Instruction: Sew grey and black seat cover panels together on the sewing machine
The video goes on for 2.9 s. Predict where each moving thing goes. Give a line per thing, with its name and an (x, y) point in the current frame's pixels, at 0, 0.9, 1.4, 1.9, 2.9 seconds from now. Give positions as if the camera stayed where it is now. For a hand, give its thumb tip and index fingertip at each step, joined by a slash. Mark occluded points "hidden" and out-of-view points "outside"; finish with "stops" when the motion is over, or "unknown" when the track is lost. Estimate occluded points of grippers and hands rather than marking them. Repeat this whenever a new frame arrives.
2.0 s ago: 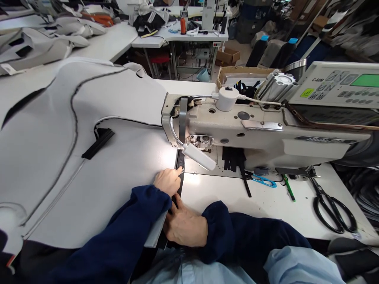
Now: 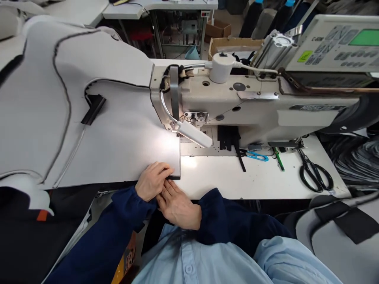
large grey and black seat cover: (89, 122) (82, 115) (89, 110) (86, 104) (68, 102)
left hand: (161, 174)/(174, 172) (167, 165)/(172, 168) (166, 154)/(173, 157) (164, 143)/(174, 144) (136, 124)/(147, 117)
right hand: (158, 202)/(154, 190) (153, 193)/(155, 175) (156, 172)/(156, 162) (158, 158)/(158, 151) (156, 151)/(157, 140)

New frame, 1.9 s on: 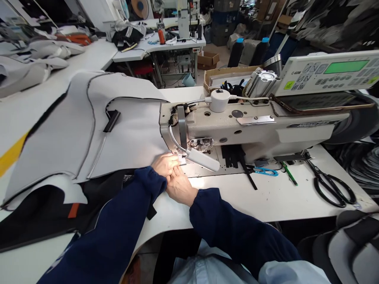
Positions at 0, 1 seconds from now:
large grey and black seat cover: (101, 138) (84, 138)
left hand: (171, 165)/(180, 165) (144, 150)/(154, 142)
right hand: (166, 182)/(166, 174) (164, 174)/(164, 163)

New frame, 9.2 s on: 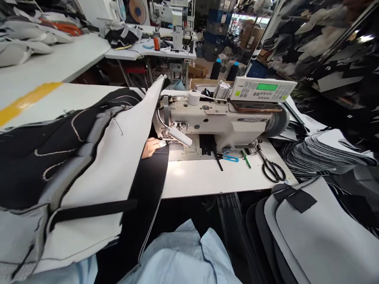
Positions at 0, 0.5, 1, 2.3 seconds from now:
large grey and black seat cover: hidden hidden (60, 171) (77, 157)
long narrow grey fabric panel: hidden hidden (155, 220) (153, 203)

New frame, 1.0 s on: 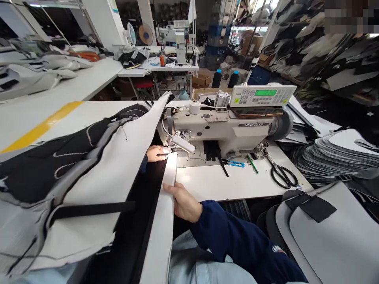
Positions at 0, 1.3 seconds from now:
large grey and black seat cover: (80, 177) (94, 165)
long narrow grey fabric panel: (161, 225) (160, 209)
left hand: (169, 154)/(166, 155) (169, 164)/(174, 158)

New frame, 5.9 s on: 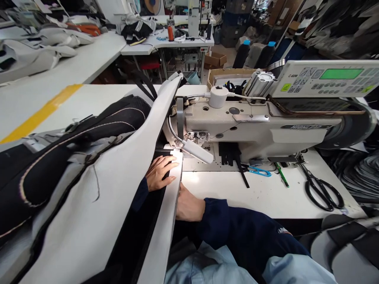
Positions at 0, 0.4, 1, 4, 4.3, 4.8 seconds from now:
large grey and black seat cover: (80, 181) (80, 177) (80, 170) (93, 194) (94, 174) (92, 175)
long narrow grey fabric panel: (163, 225) (162, 222) (155, 215) (177, 208) (178, 207) (175, 212)
left hand: (173, 174)/(178, 164) (175, 172)/(179, 163) (170, 162)/(177, 157) (182, 188)/(178, 185) (182, 187)/(178, 190) (178, 195)/(178, 197)

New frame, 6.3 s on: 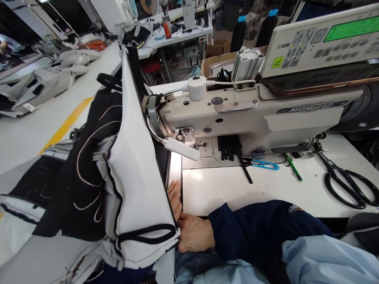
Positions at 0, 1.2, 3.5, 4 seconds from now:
large grey and black seat cover: (98, 177) (107, 156) hidden (98, 145)
long narrow grey fabric panel: (176, 197) (171, 181) hidden (169, 176)
right hand: (178, 239)/(184, 241) (177, 203)/(180, 202) unknown

